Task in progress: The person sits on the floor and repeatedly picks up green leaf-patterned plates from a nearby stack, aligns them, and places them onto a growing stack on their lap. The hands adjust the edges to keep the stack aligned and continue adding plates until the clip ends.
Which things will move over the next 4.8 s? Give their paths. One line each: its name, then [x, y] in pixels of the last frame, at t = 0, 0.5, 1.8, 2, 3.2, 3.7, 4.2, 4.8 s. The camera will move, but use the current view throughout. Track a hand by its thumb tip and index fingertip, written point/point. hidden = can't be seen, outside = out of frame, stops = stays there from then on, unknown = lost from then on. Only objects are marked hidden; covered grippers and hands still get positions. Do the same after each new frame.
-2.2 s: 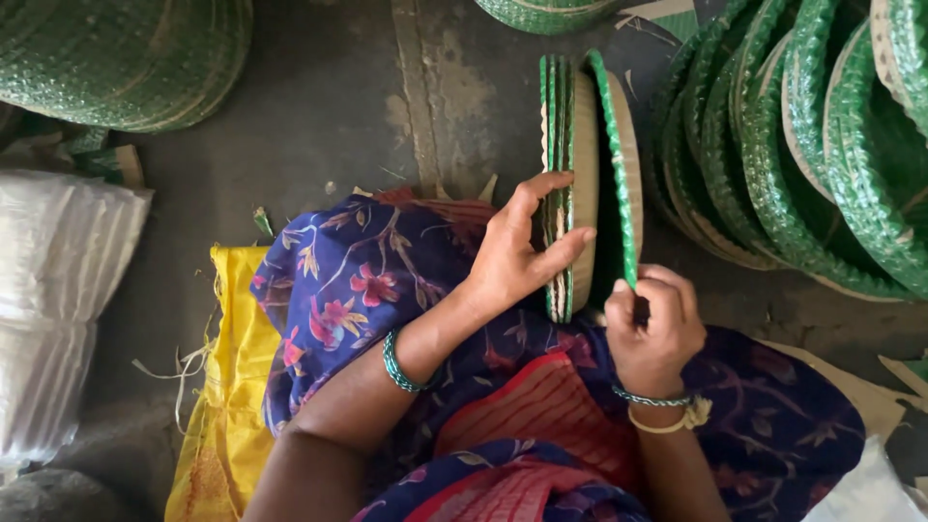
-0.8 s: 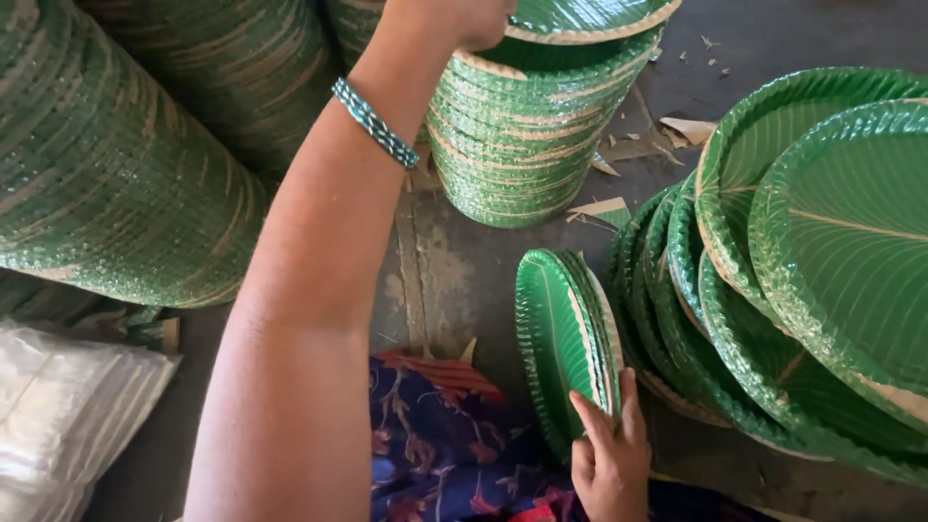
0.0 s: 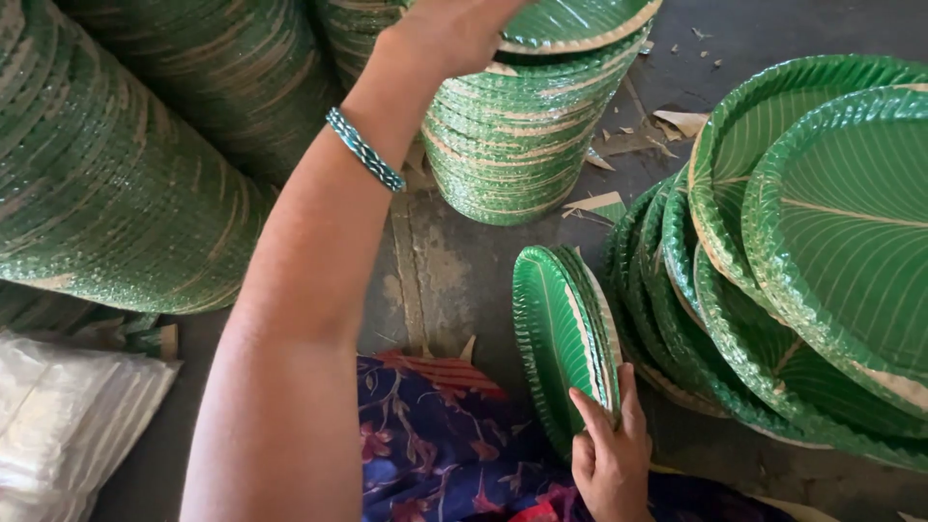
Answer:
small bunch of green leaf-patterned plates: [566, 348] [569, 346] [592, 333] [591, 332] [550, 344] [515, 354] outside [896, 234]
few green leaf-patterned plates: [571, 13] [570, 8] [412, 175] [383, 205] [399, 253] [510, 17] hidden hidden
thick stack of green leaf-patterned plates: [539, 87] [539, 87] [539, 87] [539, 87] [539, 87] [539, 87] [539, 87] [600, 39]
right hand: [591, 431]/[581, 387] [593, 428]/[581, 383] [616, 408]/[615, 364] [634, 396]/[633, 354] [568, 422]/[569, 392] [564, 446]/[553, 425] outside [811, 409]/[900, 417]

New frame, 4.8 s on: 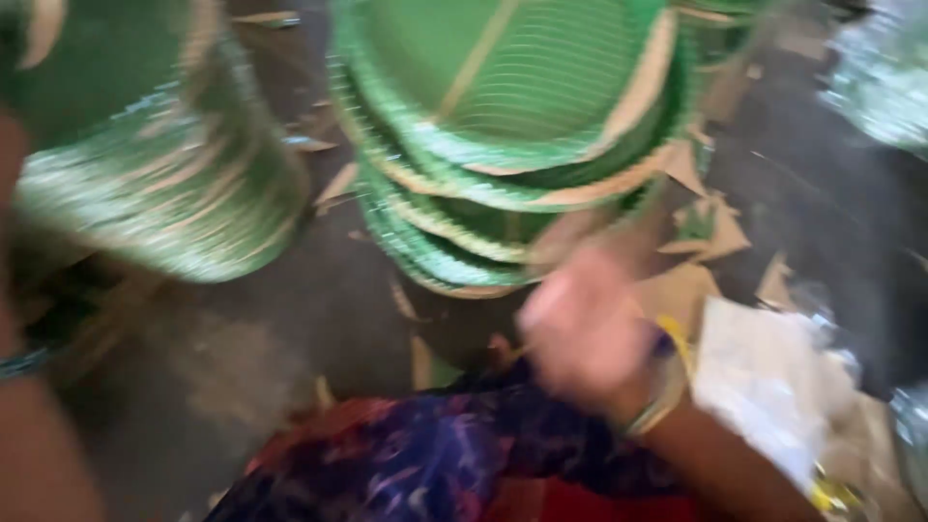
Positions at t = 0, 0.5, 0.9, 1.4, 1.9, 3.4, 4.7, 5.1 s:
thick stack of green leaf-patterned plates: [94, 65] [155, 92] [283, 210] [383, 303] [400, 316] [340, 415] [328, 424] [324, 426]
small bunch of green leaf-patterned plates: hidden hidden hidden hidden hidden [393, 342] [409, 319] [408, 320]
left hand: [216, 53]/outside [262, 155]/[224, 70] unknown
right hand: [548, 272]/[593, 240] [488, 414]/[472, 401] [487, 395]/[476, 385] [441, 314]/[430, 323] [465, 259]/[437, 276] [450, 390]/[450, 298] [470, 366]/[453, 365] [468, 373]/[464, 363]

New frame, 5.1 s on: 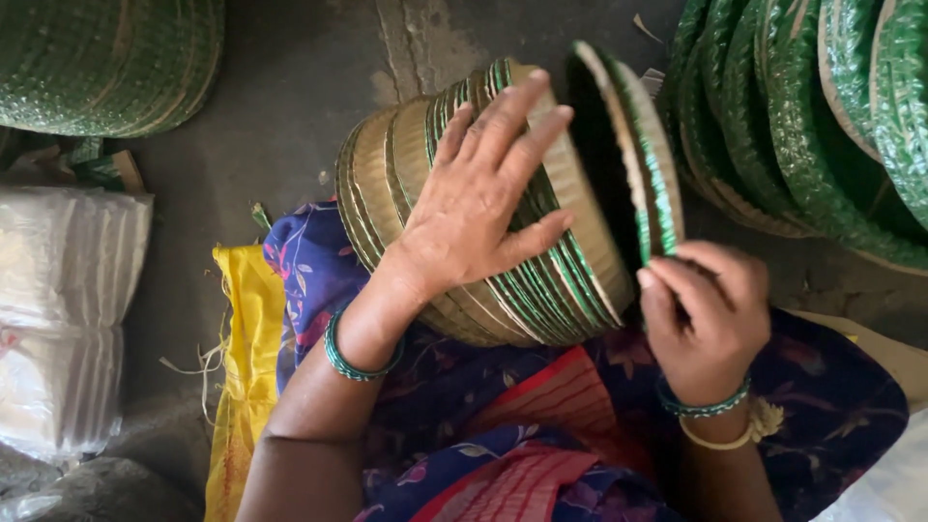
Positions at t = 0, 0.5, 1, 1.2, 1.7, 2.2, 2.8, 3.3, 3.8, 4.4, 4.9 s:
thick stack of green leaf-patterned plates: [476, 210] [480, 204] [476, 205] [475, 206] [473, 205] [462, 208] [471, 204] [481, 201] [474, 208] [474, 208] [535, 207]
small bunch of green leaf-patterned plates: [631, 167] [625, 155] [628, 152] [633, 151] [637, 151] [621, 161] [632, 159] [629, 132] outside outside outside
left hand: [565, 219]/[562, 114] [567, 196]/[556, 125] [558, 202]/[556, 109] [556, 206]/[547, 102] [556, 209]/[545, 106] [560, 204]/[533, 104] [569, 178]/[565, 154] [536, 166]/[525, 128] [532, 167]/[532, 138] [536, 167]/[533, 131] [528, 141]/[520, 77]
right hand: [647, 270]/[658, 259] [625, 271]/[629, 252] [604, 274]/[635, 249] [608, 275]/[641, 249] [609, 280]/[642, 252] [626, 265]/[656, 242] [640, 249]/[668, 232] [694, 221]/[717, 155] outside outside [668, 230]/[748, 164]

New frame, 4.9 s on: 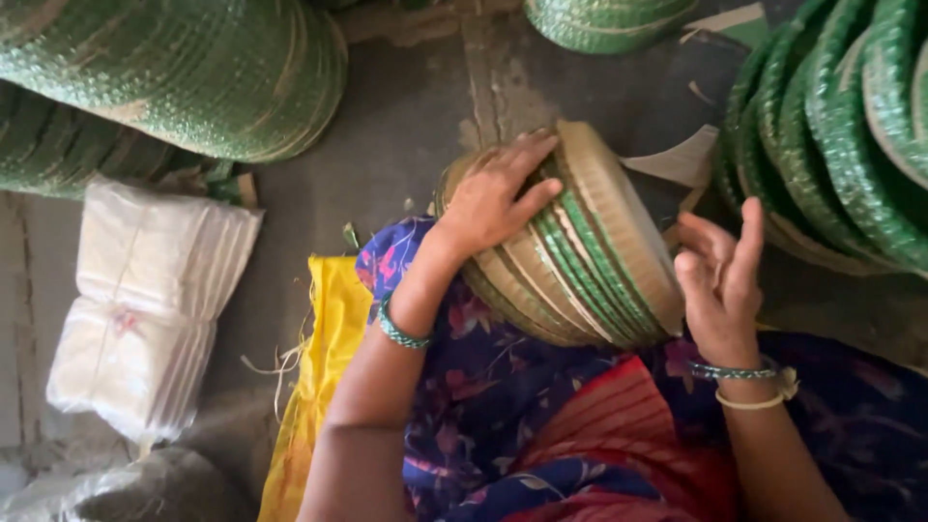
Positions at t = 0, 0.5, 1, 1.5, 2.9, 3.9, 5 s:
thick stack of green leaf-patterned plates: [558, 239] [562, 208] [566, 208] [524, 221] [521, 221] [503, 218] [517, 209]
small bunch of green leaf-patterned plates: hidden [651, 191] [677, 184] [653, 192] [654, 184] [645, 191] [661, 175]
single green leaf-patterned plate: hidden hidden hidden hidden [619, 216] [588, 213] [606, 202]
left hand: [552, 183]/[546, 130] [605, 195]/[607, 131] [607, 198]/[610, 134] [606, 196]/[590, 121] [601, 201]/[612, 183] [566, 194]/[555, 144] [543, 149]/[557, 125]
right hand: [682, 263]/[756, 205] [666, 276]/[758, 217] [697, 281]/[683, 258] [633, 295]/[659, 270] [659, 275]/[668, 263] [646, 282]/[673, 265] [677, 271]/[693, 257]

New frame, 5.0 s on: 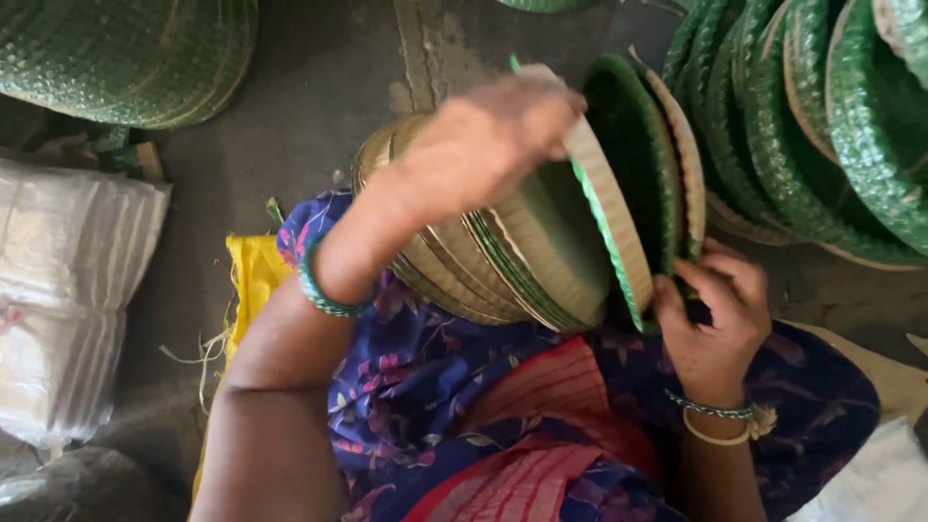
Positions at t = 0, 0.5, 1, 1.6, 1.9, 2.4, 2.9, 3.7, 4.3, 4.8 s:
thick stack of green leaf-patterned plates: [486, 232] [486, 232] [486, 232] [540, 205] [550, 197] [555, 200] [542, 202] [537, 204] [519, 206] [509, 204]
small bunch of green leaf-patterned plates: [652, 174] [665, 183] [659, 181] [666, 191] [671, 191] [680, 184] [670, 187] [664, 184] stops
right hand: [660, 277]/[678, 263] [666, 279]/[687, 263] [664, 279]/[684, 265] [661, 290]/[679, 277] [661, 290]/[678, 278] [663, 289]/[686, 273] [640, 296]/[669, 273] [653, 293]/[676, 276] stops

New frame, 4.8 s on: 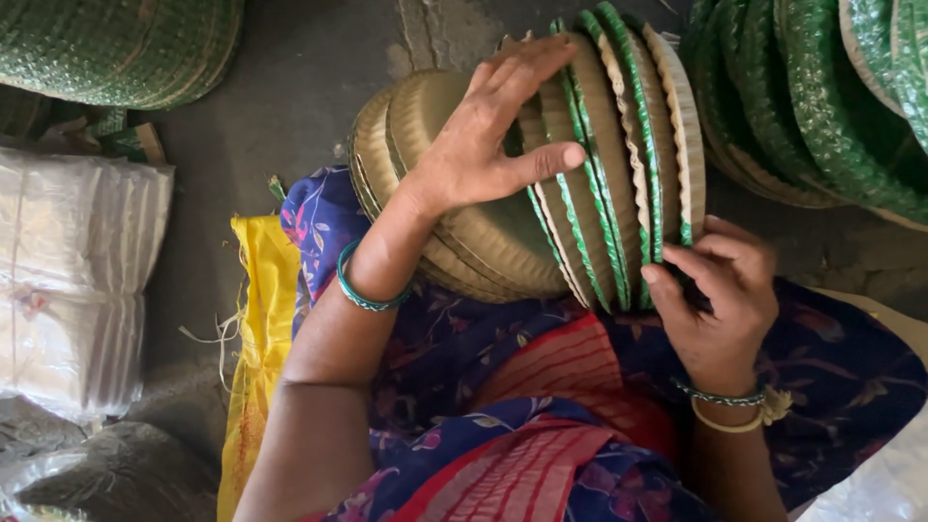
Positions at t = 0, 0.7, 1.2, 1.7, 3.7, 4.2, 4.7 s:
thick stack of green leaf-patterned plates: [467, 186] [459, 195] [463, 196] [466, 198] [518, 198] [566, 172] [569, 172]
small bunch of green leaf-patterned plates: [645, 152] [631, 162] [627, 168] [629, 168] [890, 22] stops
left hand: [576, 163]/[567, 49] [572, 157]/[578, 85] [576, 149]/[577, 100] [560, 160]/[580, 83] [454, 148]/[422, 83] [529, 157]/[521, 70] [582, 169]/[594, 94]

